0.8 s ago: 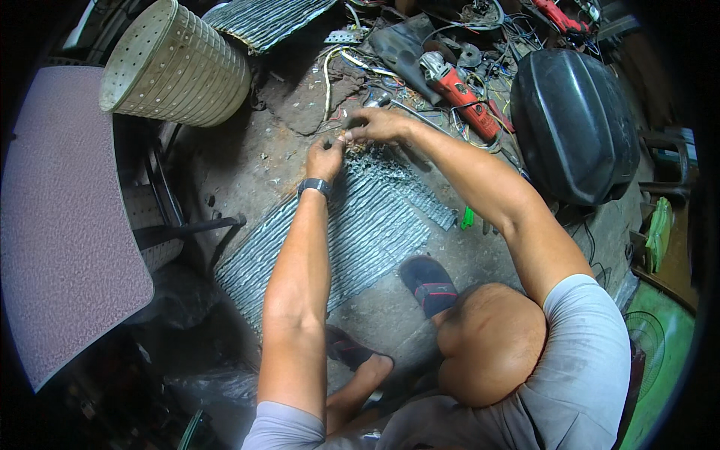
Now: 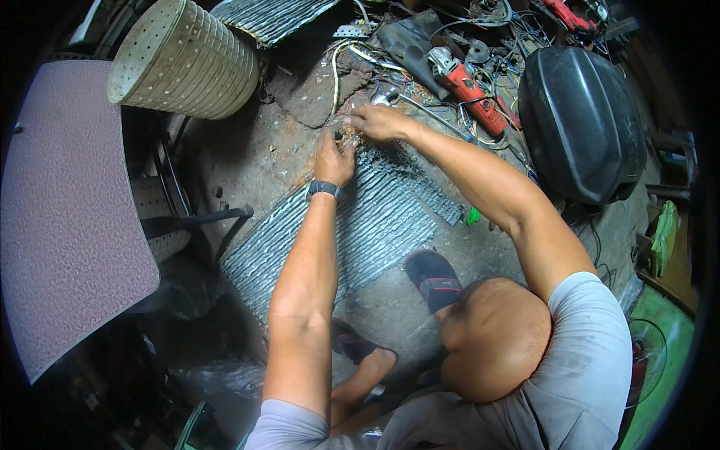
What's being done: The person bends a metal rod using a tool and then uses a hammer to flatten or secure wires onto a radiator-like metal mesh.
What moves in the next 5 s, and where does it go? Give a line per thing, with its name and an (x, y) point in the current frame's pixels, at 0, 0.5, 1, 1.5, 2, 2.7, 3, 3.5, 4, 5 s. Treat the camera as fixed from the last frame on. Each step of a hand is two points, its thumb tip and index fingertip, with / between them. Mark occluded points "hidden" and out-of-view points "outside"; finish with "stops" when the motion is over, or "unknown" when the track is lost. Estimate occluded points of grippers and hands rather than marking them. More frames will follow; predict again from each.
long thin metal strip: hidden (289, 196) (289, 197) (285, 201) (287, 201) (309, 183) (301, 190) (306, 186) (301, 187) (302, 202)
left hand: (355, 140)/(340, 130) (354, 147)/(338, 136) (352, 149)/(347, 142) (329, 179)/(313, 165) (338, 168)/(324, 156) (317, 189)/(304, 177) (312, 192)/(293, 180) (307, 195)/(299, 182) (298, 177)/(288, 181) (298, 210)/(289, 196)
right hand: (351, 124)/(362, 117) (361, 137)/(361, 128) (362, 145)/(354, 135) (350, 149)/(353, 140) (350, 150)/(361, 150) (348, 156)/(353, 148) (352, 157)/(358, 150) (354, 162)/(359, 152) (351, 164)/(355, 159) (372, 168)/(387, 161)

